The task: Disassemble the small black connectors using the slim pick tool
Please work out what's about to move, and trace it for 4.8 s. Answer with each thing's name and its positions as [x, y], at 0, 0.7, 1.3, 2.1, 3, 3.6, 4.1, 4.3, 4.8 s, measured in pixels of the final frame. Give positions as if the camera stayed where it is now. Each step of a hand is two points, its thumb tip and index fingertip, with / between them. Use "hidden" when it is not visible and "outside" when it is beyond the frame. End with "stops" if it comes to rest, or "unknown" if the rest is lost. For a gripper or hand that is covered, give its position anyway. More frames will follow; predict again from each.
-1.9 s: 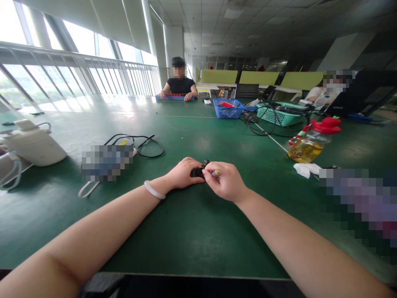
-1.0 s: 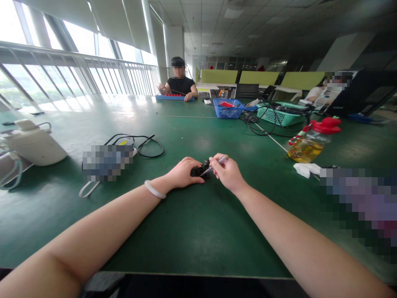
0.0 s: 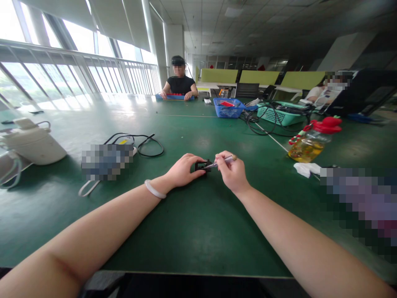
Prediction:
small black connector shell: [201, 166] [193, 163] [194, 166] [184, 160] [184, 160] [191, 161] [202, 160] [205, 171] [202, 169]
small black connector block: [206, 163] [206, 163] [206, 163] [204, 172] [204, 173] [202, 174] [202, 174] hidden hidden
left hand: [209, 178]/[209, 168] [196, 169]/[201, 164] [203, 173]/[206, 170] [205, 177]/[215, 170] [204, 177]/[217, 171] [198, 167]/[201, 160] [207, 172]/[209, 160] [213, 183]/[218, 176] [211, 179]/[214, 171]

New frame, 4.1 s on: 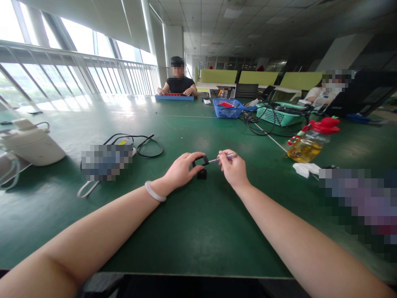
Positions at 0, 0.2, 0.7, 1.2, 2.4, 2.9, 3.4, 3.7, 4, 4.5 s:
small black connector shell: [201, 161] [204, 172] [201, 170] stops
left hand: [207, 172]/[209, 161] [212, 183]/[217, 176] [210, 179]/[214, 171] [210, 180]/[212, 169] [208, 180]/[210, 170] stops

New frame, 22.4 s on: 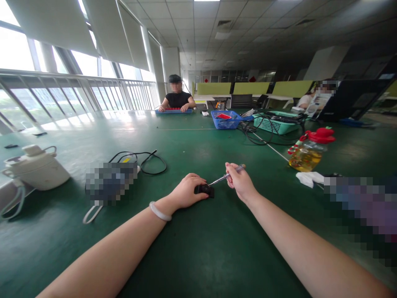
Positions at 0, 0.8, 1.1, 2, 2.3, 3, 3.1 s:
right hand: [230, 168]/[233, 180] [228, 174]/[225, 173] [227, 174]/[226, 173] [228, 172]/[235, 156] [236, 166]/[234, 158] [236, 168]/[237, 160] [236, 168]/[237, 160]

